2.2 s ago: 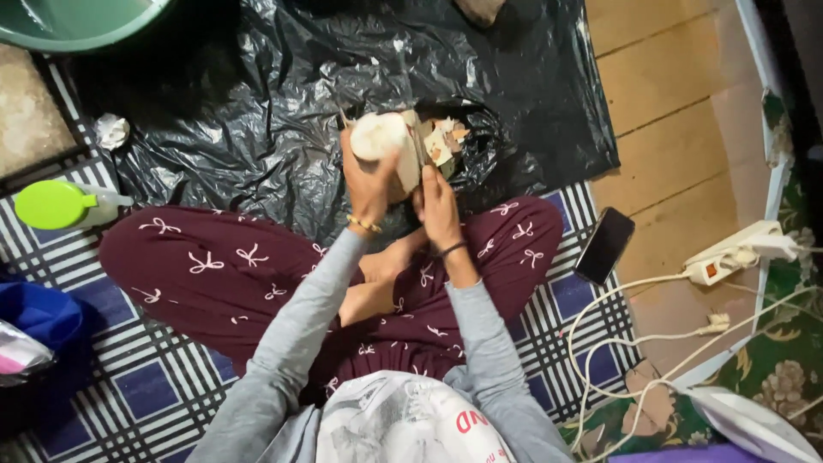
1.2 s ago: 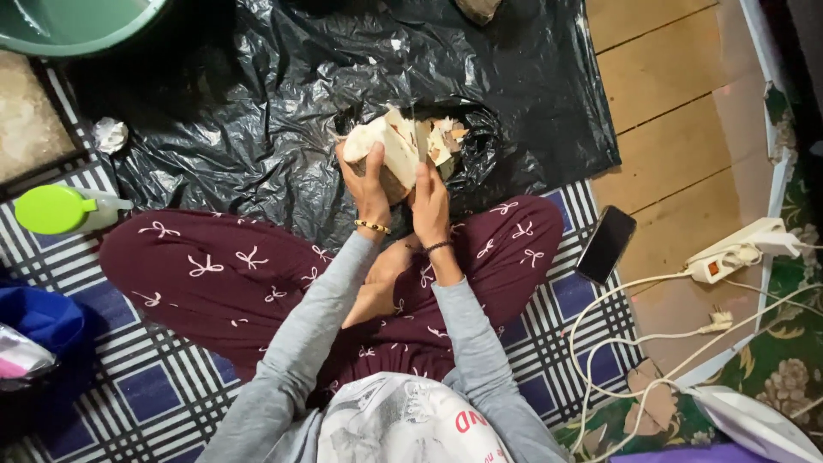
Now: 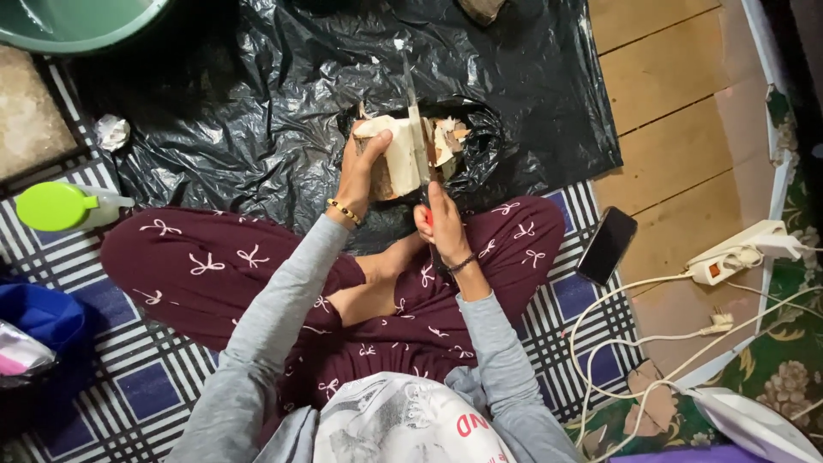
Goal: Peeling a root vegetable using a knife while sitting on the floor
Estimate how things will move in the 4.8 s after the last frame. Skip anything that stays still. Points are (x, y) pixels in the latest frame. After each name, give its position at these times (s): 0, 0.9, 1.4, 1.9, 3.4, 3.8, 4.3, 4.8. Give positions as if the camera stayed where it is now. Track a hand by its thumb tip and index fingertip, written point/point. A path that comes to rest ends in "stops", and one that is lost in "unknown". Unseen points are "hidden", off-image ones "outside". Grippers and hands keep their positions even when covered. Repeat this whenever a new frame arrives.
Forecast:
thick white cassava root piece: (392, 156) (391, 151) (389, 154) (388, 149) (351, 137) (369, 141) (378, 146) (377, 153)
long knife with red and black handle: (422, 154) (425, 144) (419, 154) (424, 142) (443, 147) (429, 150) (406, 155) (404, 157)
left hand: (395, 132)/(387, 131) (401, 134)/(379, 124) (389, 136)/(381, 130) (399, 145)/(378, 120) (334, 87)/(363, 110) (337, 110)/(360, 112) (363, 136)/(374, 108) (358, 122)/(371, 116)
right hand: (438, 183)/(420, 209) (430, 167)/(416, 172) (434, 172)/(415, 196) (433, 164)/(418, 202) (450, 148)/(439, 170) (433, 175)/(442, 150) (410, 179)/(419, 141) (413, 184)/(415, 155)

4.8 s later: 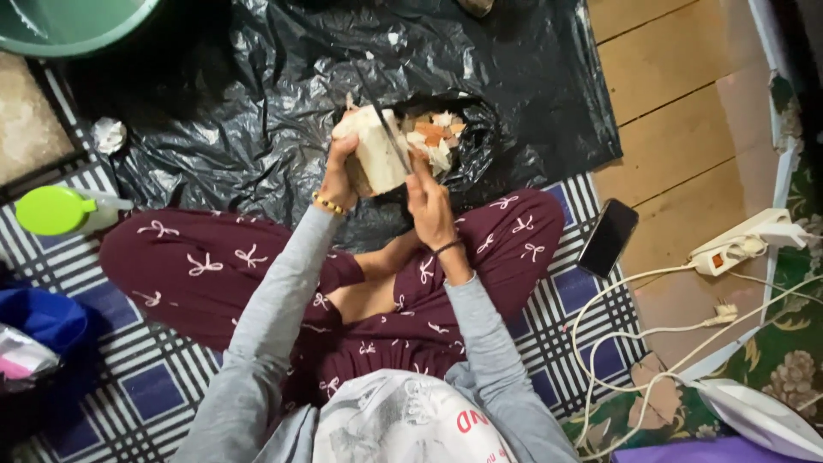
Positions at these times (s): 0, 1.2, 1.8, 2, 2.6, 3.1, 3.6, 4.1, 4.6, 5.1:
long knife with red and black handle: (401, 154) (413, 145) (409, 146) (416, 148) (413, 149) (420, 153) (419, 146) (414, 152) (413, 158) (419, 149)
left hand: (352, 120)/(365, 113) (380, 149)/(379, 117) (358, 129)/(363, 115) (325, 115)/(356, 110) (347, 109)/(368, 111) (369, 123)/(377, 113) (362, 124)/(372, 110) (347, 110)/(369, 119) (348, 103)/(374, 126) (373, 123)/(384, 113)
right hand: (411, 181)/(412, 151) (423, 166)/(416, 216) (427, 160)/(424, 213) (434, 171)/(426, 218) (421, 174)/(411, 156) (433, 164)/(420, 213) (432, 162)/(418, 206) (428, 170)/(428, 223) (429, 176)/(427, 227) (434, 176)/(417, 216)

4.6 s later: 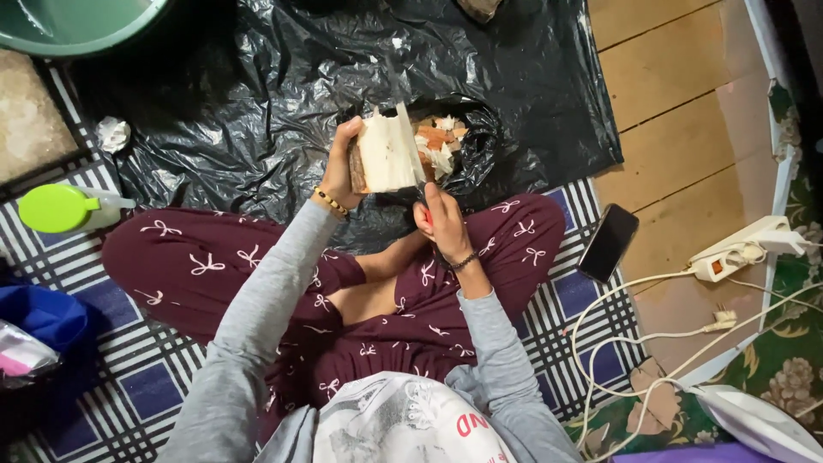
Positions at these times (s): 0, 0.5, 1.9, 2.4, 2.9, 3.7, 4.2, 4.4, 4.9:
left hand: (354, 108)/(379, 131) (378, 128)/(389, 119) (353, 122)/(378, 131) (355, 124)/(380, 130) (384, 143)/(380, 116) (360, 127)/(379, 123) (359, 126)/(378, 125) (361, 128)/(379, 121) (364, 131)/(377, 127)
right hand: (432, 182)/(429, 231) (437, 181)/(419, 220) (436, 182)/(417, 206) (425, 184)/(407, 180) (435, 172)/(421, 221) (430, 171)/(425, 204) (427, 164)/(425, 197) stops

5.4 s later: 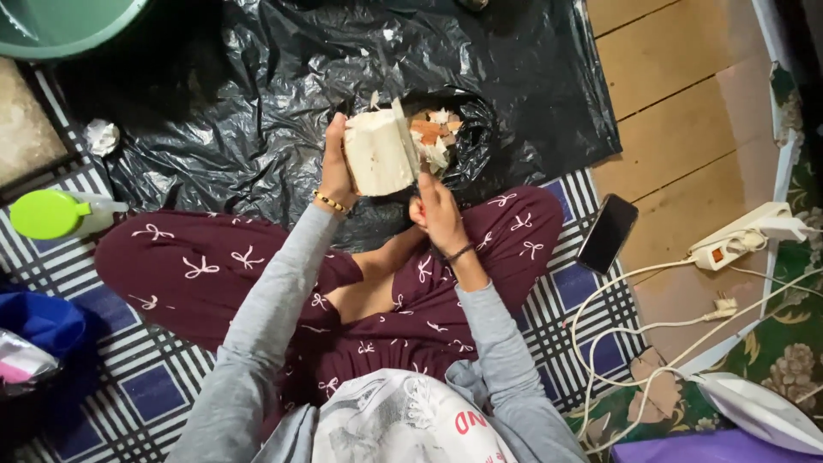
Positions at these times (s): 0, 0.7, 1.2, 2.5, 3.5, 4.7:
left hand: (335, 110)/(366, 123) (349, 121)/(373, 124) (343, 107)/(369, 129) (340, 111)/(368, 138) (345, 105)/(379, 116) (347, 104)/(379, 112)
right hand: (426, 173)/(410, 199) (433, 161)/(424, 195) (429, 170)/(425, 154) (424, 169)/(416, 215) (438, 165)/(436, 214) (439, 162)/(430, 212)

